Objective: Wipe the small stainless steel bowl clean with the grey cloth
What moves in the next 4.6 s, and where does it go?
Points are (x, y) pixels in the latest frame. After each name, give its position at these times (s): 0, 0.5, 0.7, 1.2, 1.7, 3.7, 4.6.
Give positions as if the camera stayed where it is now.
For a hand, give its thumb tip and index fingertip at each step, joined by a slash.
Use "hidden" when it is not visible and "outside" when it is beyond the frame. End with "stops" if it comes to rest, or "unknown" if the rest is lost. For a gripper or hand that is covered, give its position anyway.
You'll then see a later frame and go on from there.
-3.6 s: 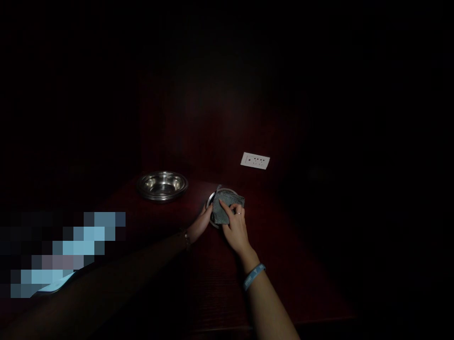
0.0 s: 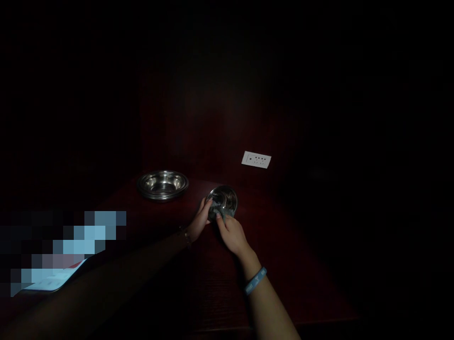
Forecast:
small stainless steel bowl: (222, 203) (223, 203) (223, 203) (228, 202) (229, 201) (221, 215) hidden
grey cloth: (221, 212) (214, 210) (216, 222) (217, 220) (217, 216) (232, 203) (219, 206)
right hand: (217, 214)/(214, 223) (214, 217)/(207, 211) (224, 208)/(209, 206) (213, 218)/(214, 202) (213, 219)/(214, 202) (239, 203)/(234, 194) (208, 222)/(203, 206)

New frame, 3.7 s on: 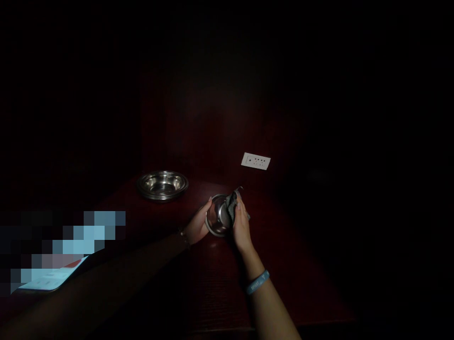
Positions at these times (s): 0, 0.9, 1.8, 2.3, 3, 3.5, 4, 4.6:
grey cloth: (232, 204) (219, 207) (234, 207) (228, 208) (221, 207) (220, 207) (240, 203) (243, 209)
left hand: (214, 199)/(224, 198) (205, 207)/(210, 203) (218, 202)/(229, 202) (216, 203)/(225, 200) (208, 198)/(218, 195) (210, 197)/(220, 193) (213, 197)/(224, 195) (211, 197)/(219, 195)
right hand: (239, 204)/(235, 194) (208, 223)/(203, 206) (237, 205)/(234, 198) (221, 213)/(220, 200) (212, 219)/(212, 202) (217, 213)/(225, 195) (243, 201)/(237, 197) (247, 201)/(238, 198)

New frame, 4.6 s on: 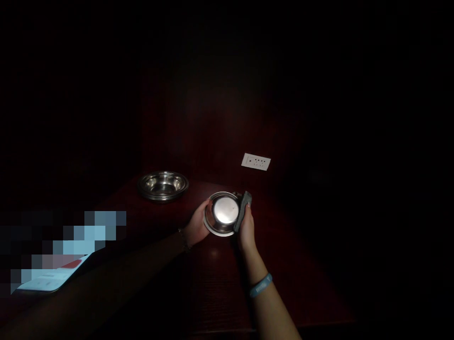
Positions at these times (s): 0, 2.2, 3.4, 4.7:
right hand: (248, 202)/(238, 198) (240, 203)/(231, 204) (238, 203)/(228, 203) (239, 204)/(226, 203)

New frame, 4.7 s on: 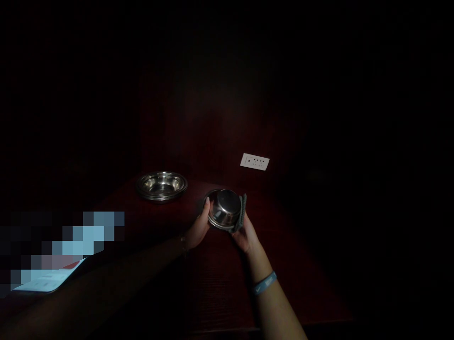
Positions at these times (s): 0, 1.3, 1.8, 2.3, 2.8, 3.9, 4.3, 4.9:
small stainless steel bowl: (225, 210) (215, 210) (219, 216) (217, 213) (218, 213) (214, 209) (223, 209) (224, 207)
left hand: (211, 199)/(222, 195) (198, 198)/(211, 194) (207, 200)/(214, 200) (202, 199)/(212, 196) (204, 199)/(215, 196) (202, 198)/(212, 194) (210, 199)/(218, 194) (213, 200)/(221, 200)
right hand: (238, 203)/(225, 203) (233, 201)/(220, 201) (239, 200)/(227, 200) (236, 201)/(223, 202) (239, 201)/(228, 200) (234, 201)/(219, 203) (244, 199)/(230, 201) (238, 204)/(233, 215)

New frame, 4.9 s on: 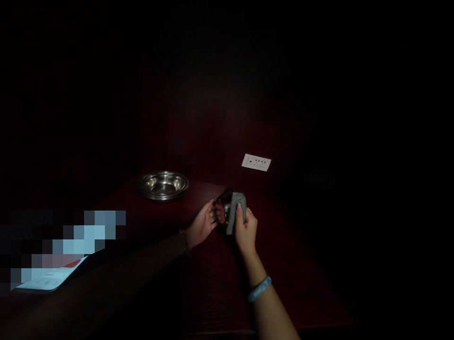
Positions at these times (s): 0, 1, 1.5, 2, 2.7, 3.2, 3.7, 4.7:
grey cloth: (236, 209) (211, 224) (244, 209) (250, 213) (257, 206) (244, 198) (226, 208) (227, 212)
right hand: (238, 206)/(232, 217) (212, 223)/(217, 231) (257, 203)/(244, 204) (261, 208)/(248, 201) (265, 206)/(260, 200) (237, 213)/(244, 193) (216, 220)/(214, 205) (225, 214)/(224, 219)

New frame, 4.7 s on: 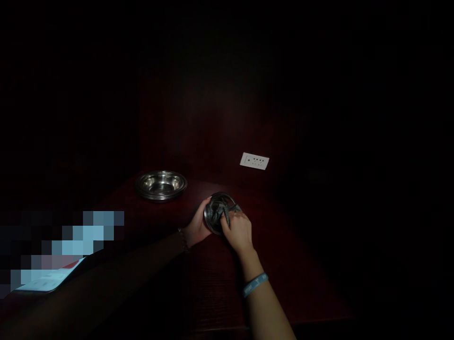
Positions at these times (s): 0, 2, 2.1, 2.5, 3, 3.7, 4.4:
grey cloth: (226, 211) (229, 203) (230, 204) (234, 207) (234, 208) (238, 203) hidden
left hand: (213, 198)/(224, 200) (207, 196)/(219, 196) (208, 196)/(221, 197) (210, 197)/(222, 198) (213, 198)/(223, 199) (211, 198)/(221, 198) (204, 195)/(213, 195)
right hand: (223, 213)/(222, 218) (237, 203)/(226, 200) unknown

